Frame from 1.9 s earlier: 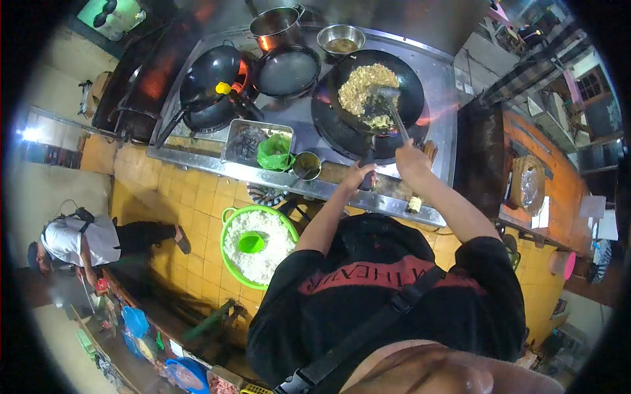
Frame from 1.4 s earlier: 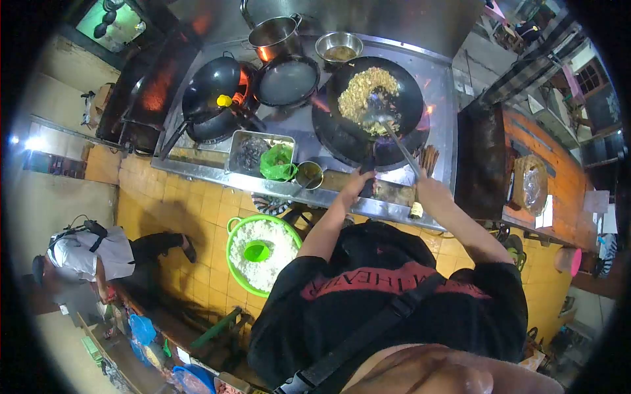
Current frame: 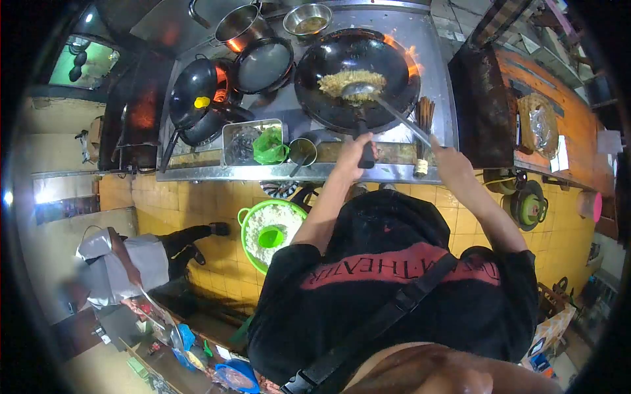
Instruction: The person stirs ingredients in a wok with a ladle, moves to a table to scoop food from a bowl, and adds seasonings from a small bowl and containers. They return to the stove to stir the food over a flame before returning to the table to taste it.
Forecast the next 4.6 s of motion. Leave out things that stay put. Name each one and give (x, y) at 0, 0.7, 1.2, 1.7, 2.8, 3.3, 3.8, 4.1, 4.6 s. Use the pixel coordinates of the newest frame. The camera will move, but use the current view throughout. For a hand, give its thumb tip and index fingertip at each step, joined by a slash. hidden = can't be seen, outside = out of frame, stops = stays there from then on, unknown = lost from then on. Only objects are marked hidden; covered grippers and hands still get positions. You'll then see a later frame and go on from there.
black wok with stir-fry: (356, 81) (355, 61) (353, 80) (352, 80) (352, 62) (353, 61) (354, 81) stops
long metal ladle: (392, 112) (394, 96) (385, 100) (387, 112) (385, 94) (380, 90) (385, 110) (394, 118) (393, 116)
left hand: (370, 132)/(371, 140) (371, 131)/(367, 133) (386, 125)/(387, 131) (401, 164)/(399, 172) (367, 133)/(365, 137) (368, 133)/(368, 134) (372, 138)/(371, 144) (380, 133)/(382, 142) (377, 146)/(375, 152)
right hand: (443, 153)/(434, 132) (421, 142)/(420, 125) (445, 132)/(436, 118) (443, 154)/(437, 134) (436, 125)/(434, 110) (407, 131)/(407, 121) (447, 149)/(440, 135) (442, 156)/(439, 136) (431, 162)/(431, 141)

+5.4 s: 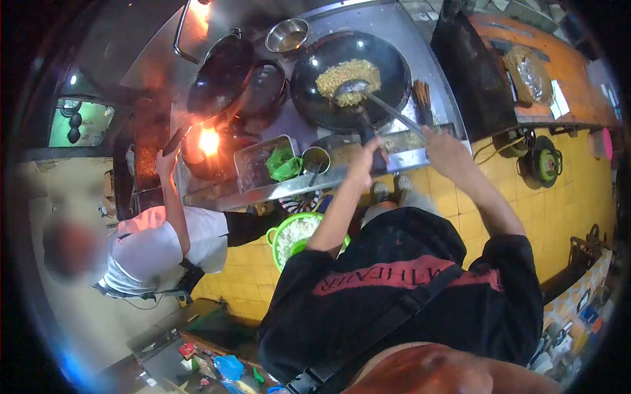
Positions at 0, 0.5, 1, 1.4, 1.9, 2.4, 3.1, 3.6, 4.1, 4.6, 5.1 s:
black wok with stir-fry: (350, 80) (354, 80) (352, 78) (352, 76) (343, 64) (343, 65) (343, 65) hidden hidden hidden hidden
long metal ladle: (387, 107) (389, 101) (388, 105) (399, 84) (383, 74) (369, 95) (467, 129) (571, 224) (575, 276) (558, 335) (532, 367)
left hand: (380, 137)/(381, 146) (404, 159)/(404, 163) (396, 146)/(399, 158) (386, 147)/(386, 152) (370, 128)/(370, 132) (371, 155)/(373, 159) (484, 177)/(483, 186) (551, 245)/(548, 243) (565, 272)/(565, 268) (562, 318)/(564, 315) (545, 350)/(546, 349)
right hand: (431, 145)/(428, 125) (439, 138)/(433, 123) (445, 136)/(436, 120) (451, 128)/(445, 108) (420, 108)/(414, 90) (401, 122)/(399, 125) (483, 204)/(485, 182) (539, 284)/(535, 282) (526, 331)/(524, 332) (446, 370)/(446, 365) (458, 391)/(460, 388)

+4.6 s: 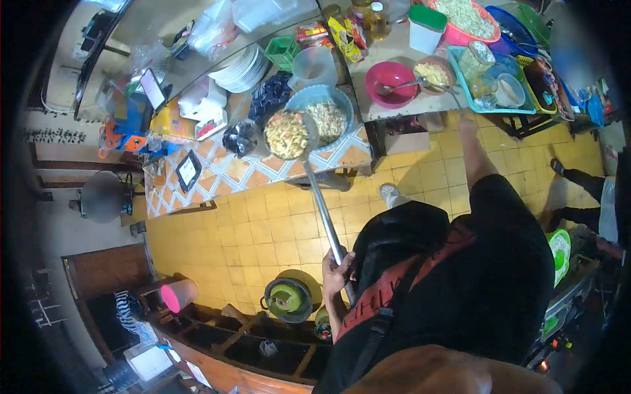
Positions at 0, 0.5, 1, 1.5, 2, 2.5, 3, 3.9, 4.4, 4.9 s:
long metal ladle: (315, 192) (365, 129) (391, 139) (392, 148) (393, 150) (392, 149) (386, 145) (403, 121) (391, 140) (374, 282)
metal tasting spoon: (455, 98) (455, 98) (449, 78) (443, 87) (439, 89) (450, 83) (469, 92) (534, 116) (457, 103) hidden
left hand: (351, 251)/(346, 254) (375, 193)/(370, 193) (374, 207)/(374, 199) (368, 218)/(373, 208) (363, 223)/(372, 211) (370, 222)/(377, 207) (372, 220)/(373, 210) (408, 177)/(400, 179) (413, 199)/(408, 200) (422, 303)/(418, 303)
right hand: (461, 112)/(459, 118) (483, 107)/(480, 111) (466, 79)/(463, 72) (460, 90)/(458, 84) (455, 89)/(451, 86) (488, 87)/(479, 83) (532, 77)/(516, 69) (568, 67)/(557, 65) (464, 112)/(460, 112) (433, 115)/(432, 112)

